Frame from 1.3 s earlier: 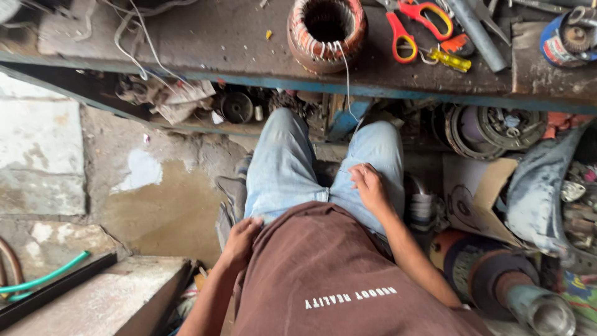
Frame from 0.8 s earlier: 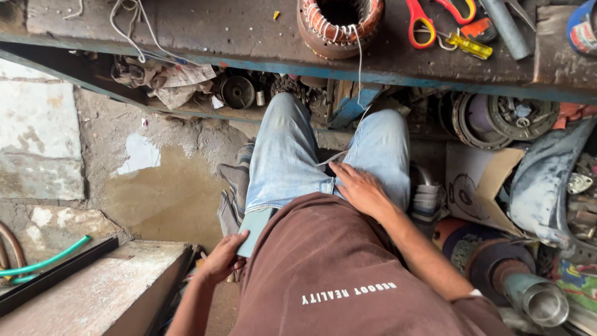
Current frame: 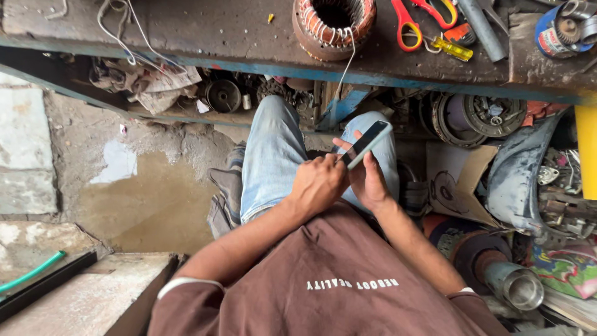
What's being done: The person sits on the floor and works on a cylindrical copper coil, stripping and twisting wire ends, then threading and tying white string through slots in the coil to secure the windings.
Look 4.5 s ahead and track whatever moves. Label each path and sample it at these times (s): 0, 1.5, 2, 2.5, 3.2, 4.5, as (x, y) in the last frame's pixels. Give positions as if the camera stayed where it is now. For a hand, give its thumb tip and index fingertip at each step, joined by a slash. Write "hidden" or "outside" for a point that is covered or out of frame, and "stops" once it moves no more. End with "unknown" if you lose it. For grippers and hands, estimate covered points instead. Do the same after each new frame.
smartphone in a pale green case: (366, 145) hidden hidden hidden outside hidden
white lacing string: (346, 70) (335, 95) (336, 91) (354, 93) (341, 108) (410, 94)
left hand: (346, 178)/(339, 170) (316, 143)/(318, 152) (311, 147)/(314, 153) (321, 156)/(322, 163) (264, 92)/(271, 98) (361, 130)/(371, 150)

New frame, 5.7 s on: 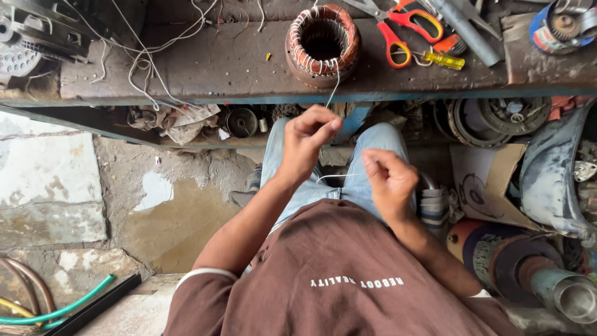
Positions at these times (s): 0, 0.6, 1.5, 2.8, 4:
white lacing string: (332, 95) (342, 121) (335, 115) (319, 117) (325, 103)
copper wire needle: hidden (345, 94) (357, 89) (346, 85) (342, 92)
left hand: (337, 123)/(335, 125) (330, 81)/(325, 55) (332, 71)/(328, 43) (321, 69)/(326, 52) unknown
right hand: (366, 160)/(367, 154) (363, 117)/(362, 114) (371, 113)/(369, 112) (362, 104)/(361, 103) (345, 125)/(367, 95)

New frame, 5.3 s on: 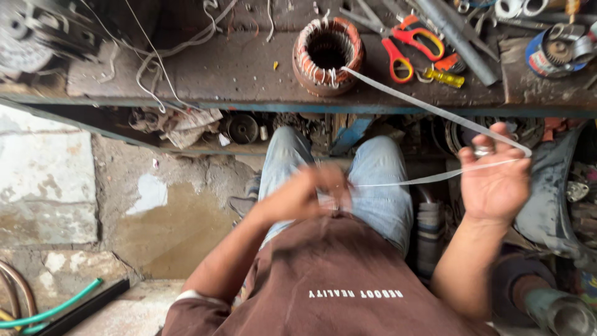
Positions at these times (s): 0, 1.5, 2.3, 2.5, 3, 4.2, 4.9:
white lacing string: (448, 116) (365, 122) (366, 142) (365, 136) (376, 135) (371, 134) (359, 129)
left hand: (334, 200)/(344, 180) (347, 76)/(342, 64) (346, 71)/(342, 66) (344, 71)/(341, 66) (341, 76)/(345, 65) (334, 81)/(337, 68) (332, 69)/(336, 63)
right hand: (524, 164)/(506, 159) (400, 168)/(391, 168) (412, 205)/(411, 216) (404, 195)/(403, 207) (422, 192)/(420, 204) (404, 183)/(402, 192) (413, 166)/(406, 176)

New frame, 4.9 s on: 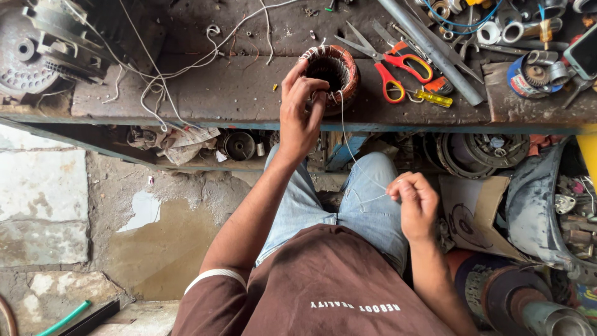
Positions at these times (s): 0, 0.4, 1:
right hand: (402, 183)/(396, 192) (384, 185)/(380, 192) (383, 178)/(375, 182)

